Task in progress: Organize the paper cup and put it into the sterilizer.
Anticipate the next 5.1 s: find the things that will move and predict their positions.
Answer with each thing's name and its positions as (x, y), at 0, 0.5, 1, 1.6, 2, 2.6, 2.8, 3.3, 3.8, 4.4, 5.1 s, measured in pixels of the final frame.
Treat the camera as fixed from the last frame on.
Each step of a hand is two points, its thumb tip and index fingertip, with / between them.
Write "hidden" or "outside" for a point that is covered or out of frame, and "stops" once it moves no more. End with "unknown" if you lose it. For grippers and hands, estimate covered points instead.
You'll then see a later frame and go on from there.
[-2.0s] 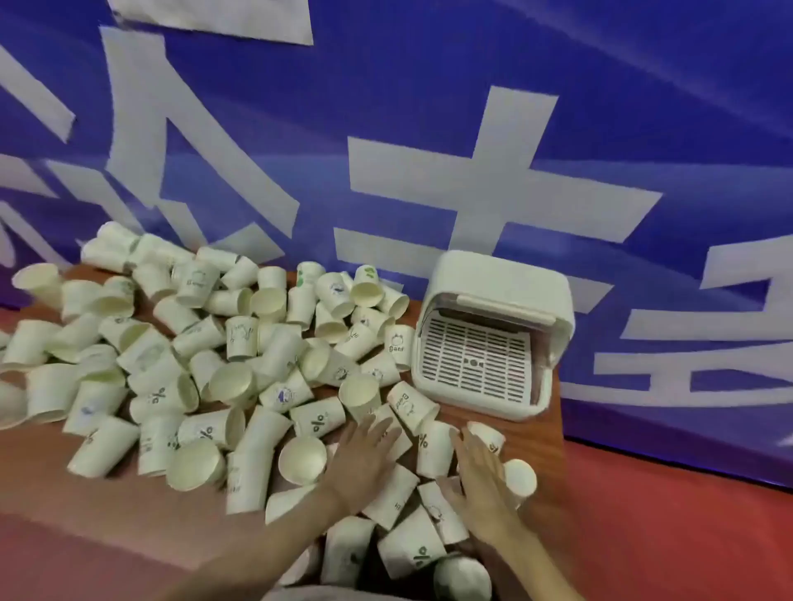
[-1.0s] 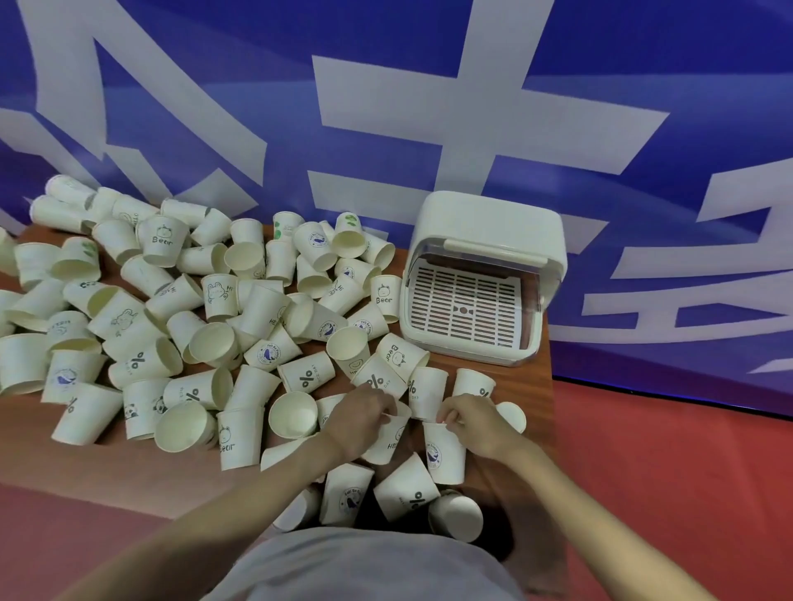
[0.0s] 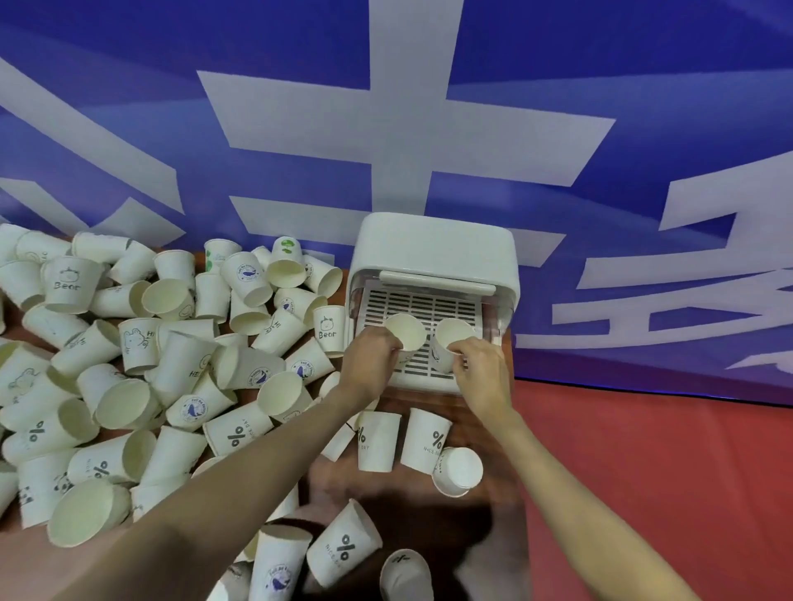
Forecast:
paper cup with percent sign: (378, 441) (378, 441) (378, 441) (375, 428) (390, 328) (401, 333) (400, 341) (397, 353) stops
paper cup with percent sign: (425, 440) (425, 440) (425, 440) (415, 440) (468, 333) (445, 335) (443, 340) (441, 346) stops
paper cup with percent sign: (343, 543) (343, 543) (343, 543) (343, 543) (343, 543) (343, 543) (343, 543) (343, 543) (342, 544) (363, 505) (395, 326)
small white paper cup: (457, 471) (457, 471) (457, 471) (457, 471) (457, 471) (457, 471) (457, 471) (457, 471) (441, 475) (437, 481) (473, 336)
left hand: (394, 349)/(398, 348) (386, 365)/(390, 358) (374, 421)/(379, 401) (363, 414)/(369, 405) (382, 350)/(388, 346) (390, 363)/(391, 357) (376, 373)/(389, 364) (383, 406)/(388, 399) (345, 524)/(373, 505) (353, 498)/(362, 494) (377, 354)/(385, 344)
right hand: (463, 361)/(450, 351) (444, 370)/(437, 358) (437, 424)/(427, 406) (435, 422)/(413, 410) (476, 349)/(466, 334) (448, 358)/(439, 348) (442, 360)/(435, 350) (438, 387)/(434, 371) (455, 493)/(447, 450) (433, 495)/(442, 453) (465, 364)/(472, 360)

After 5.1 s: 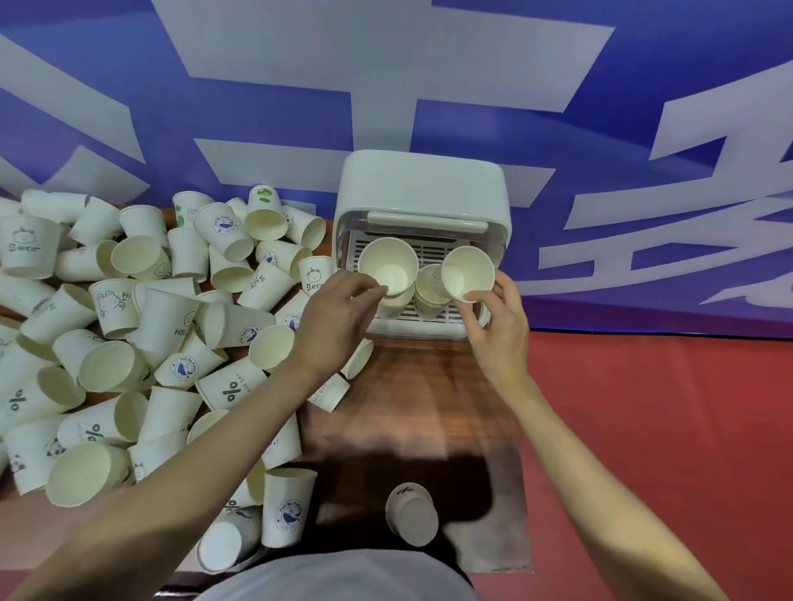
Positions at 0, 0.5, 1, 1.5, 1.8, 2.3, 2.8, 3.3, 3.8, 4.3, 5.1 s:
paper cup with percent sign: (388, 269) (391, 281) (392, 292) (392, 292) (392, 292) (392, 292) (392, 292) (392, 292) (392, 292) hidden hidden
small white paper cup: (467, 275) (441, 282) (435, 290) (435, 290) (435, 290) (435, 290) (435, 290) (435, 290) (435, 290) hidden hidden
paper cup with blue logo: (287, 507) (287, 507) (287, 507) (287, 507) (287, 507) (296, 505) (329, 496) (368, 353) (392, 263) (395, 277) (393, 289)
white paper cup with black mark: (411, 514) (411, 514) (411, 514) (411, 514) (403, 513) (406, 453) (419, 458) (443, 358) (459, 274) (446, 271) (438, 294)
left hand: (371, 298)/(379, 287) (368, 318)/(383, 300) (371, 330)/(374, 307) (318, 499)/(329, 444) (283, 522)/(315, 467) (289, 493)/(323, 468) (319, 491)/(340, 475) (355, 369)/(367, 359) (381, 292)/(394, 285) (383, 308)/(396, 295) (374, 322)/(385, 308)
right hand: (460, 304)/(466, 300) (441, 307)/(446, 304) (429, 315)/(445, 288) (377, 495)/(403, 432) (385, 549)/(401, 474) (393, 481)/(423, 440) (417, 483)/(423, 419) (454, 372)/(459, 375) (461, 300)/(464, 300) (448, 299)/(450, 296) (432, 313)/(438, 314)

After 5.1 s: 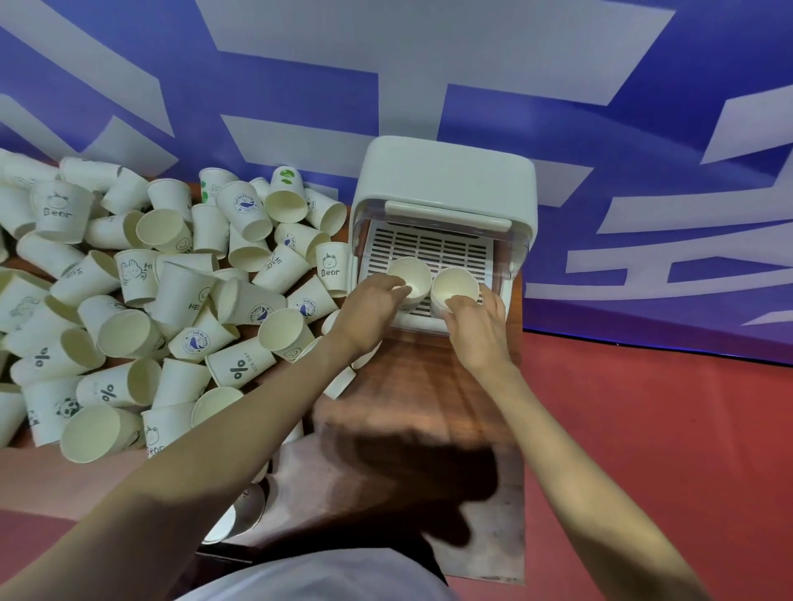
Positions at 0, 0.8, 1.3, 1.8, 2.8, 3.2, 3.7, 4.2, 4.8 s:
white paper cup: (216, 405) (216, 405) (223, 409) (209, 408) (414, 257) (409, 279) stops
paper cup with blue logo: (258, 434) (258, 434) (242, 433) (272, 433) (467, 269) (452, 288) (442, 291) stops
white paper cup: (285, 333) (285, 333) (285, 333) (285, 333) (285, 333) (285, 333) (285, 333) (274, 331) (254, 320)
paper cup with percent sign: (338, 382) (338, 382) (338, 382) (338, 382) (338, 382) (338, 382) (338, 382) (315, 367) (325, 379)
left hand: (384, 313)/(398, 300) (203, 455)/(206, 432) (198, 450)/(204, 445) (190, 436)/(199, 425) (390, 280)/(393, 281) (398, 311)/(398, 294) (294, 344)/(292, 311) (263, 361)/(266, 360) (234, 357)/(252, 339)
right hand: (445, 309)/(451, 310) (288, 464)/(281, 426) (283, 425)/(262, 385) (309, 420)/(305, 413) (470, 298)/(467, 292) (466, 319)/(456, 317) (361, 356)/(361, 326) (319, 379)/(314, 330) (329, 380)/(334, 376)

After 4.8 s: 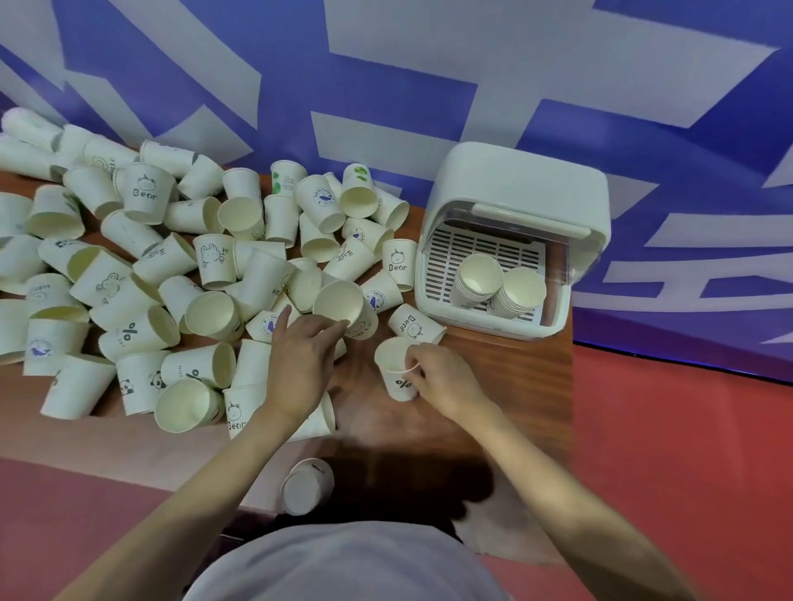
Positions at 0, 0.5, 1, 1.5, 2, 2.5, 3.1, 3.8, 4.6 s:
white paper cup: (344, 309) (461, 252) (502, 254) (491, 264) (485, 273) (485, 273) (485, 273) (485, 273) hidden
paper cup with percent sign: (399, 368) (554, 274) (535, 278) (526, 286) (525, 285) (525, 285) (525, 285) (525, 285) hidden
paper cup with blue logo: (307, 283) (307, 283) (307, 283) (307, 283) (307, 283) (325, 293) (362, 285) (492, 256) (481, 274)
paper cup with Beer cartoon: (416, 326) (416, 326) (416, 326) (416, 326) (416, 326) (413, 329) (478, 325) (552, 274) (525, 290)
left hand: (325, 341)/(341, 326) (444, 281)/(456, 274) (480, 279)/(493, 274) (465, 299)/(479, 286) (394, 313)/(394, 290) (322, 300)/(309, 293) (355, 298)/(357, 289) (484, 270)/(489, 270) (444, 299)/(456, 282)
right hand: (406, 369)/(411, 366) (565, 298)/(565, 291) (538, 304)/(536, 295) (526, 311)/(528, 299) (454, 338)/(459, 306) (425, 344)/(436, 326) (495, 340)/(508, 314) (553, 301)/(548, 278) (517, 317)/(517, 293)

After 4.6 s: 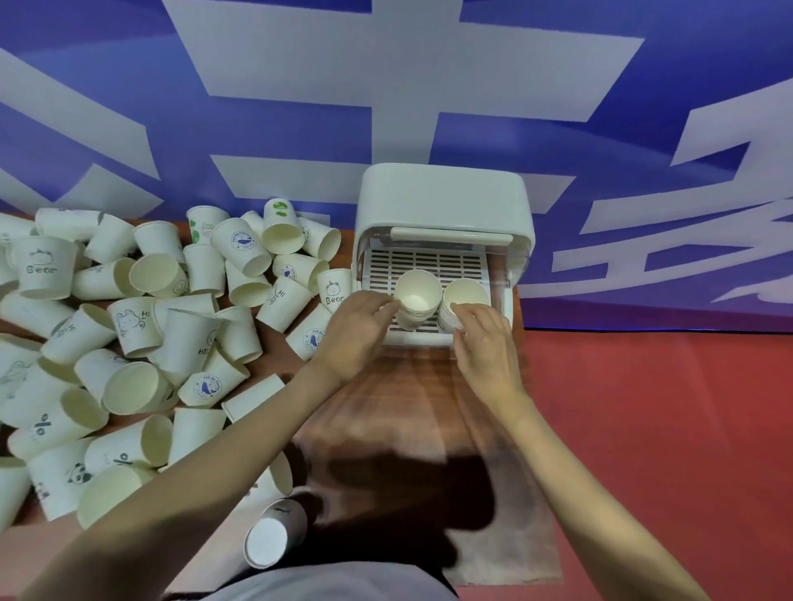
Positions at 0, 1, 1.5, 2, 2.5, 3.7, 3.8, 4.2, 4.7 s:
paper cup with percent sign: (269, 480) (256, 489) (263, 485) (298, 454) (335, 369) (418, 292) stops
paper cup with blue logo: (275, 533) (263, 545) (342, 465) (371, 446) (420, 386) (465, 304) stops
paper cup with percent sign: (253, 399) (253, 399) (253, 399) (253, 399) (253, 399) (253, 399) (253, 399) (253, 399) (235, 418)
left hand: (381, 328)/(391, 309) (261, 485)/(282, 449) (267, 480)/(271, 452) (281, 463)/(277, 458) (314, 390)/(311, 384) (404, 310)/(406, 297) (401, 322)/(401, 296) (245, 409)/(249, 392) (169, 454)/(180, 424)
right hand: (459, 334)/(455, 310) (269, 568)/(261, 516) (353, 500)/(364, 457) (371, 474)/(388, 410) (425, 391)/(431, 393) (471, 331)/(463, 327) (457, 329)/(456, 311) (332, 403)/(330, 369) (245, 432)/(222, 387)

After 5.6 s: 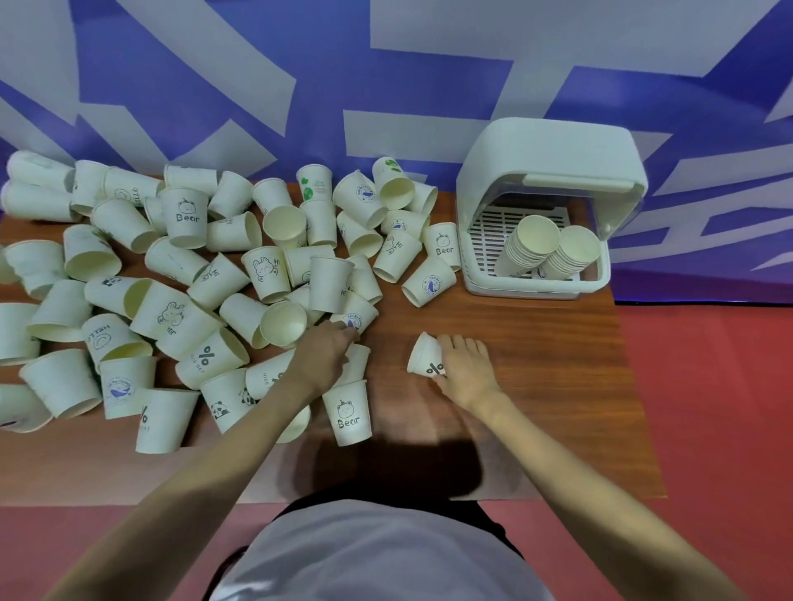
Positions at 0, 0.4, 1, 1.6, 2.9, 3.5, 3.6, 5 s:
plain white paper cup: (352, 364) (359, 360) (411, 330) (551, 214) (537, 239) stops
paper cup with percent sign: (429, 357) (439, 361) (481, 339) (633, 237) (582, 244) stops
paper cup with blue logo: (354, 315) (354, 315) (354, 315) (354, 315) (354, 315) (354, 315) (354, 315) (412, 339)
paper cup with Beer cartoon: (348, 413) (348, 413) (348, 413) (348, 413) (348, 413) (520, 467) (516, 455) (522, 329)
left hand: (337, 359)/(351, 339) (347, 346)/(358, 335) (399, 329)/(403, 327) (542, 241)/(548, 236) (511, 271)/(520, 252) (433, 357)/(446, 338) (428, 362)/(440, 344) (401, 323)/(415, 314)
right hand: (433, 372)/(437, 336) (445, 376)/(438, 325) (492, 349)/(499, 341) (629, 266)/(630, 264) (581, 283)/(592, 264) (502, 432)/(503, 415) (500, 424)/(500, 408) (520, 331)/(520, 306)

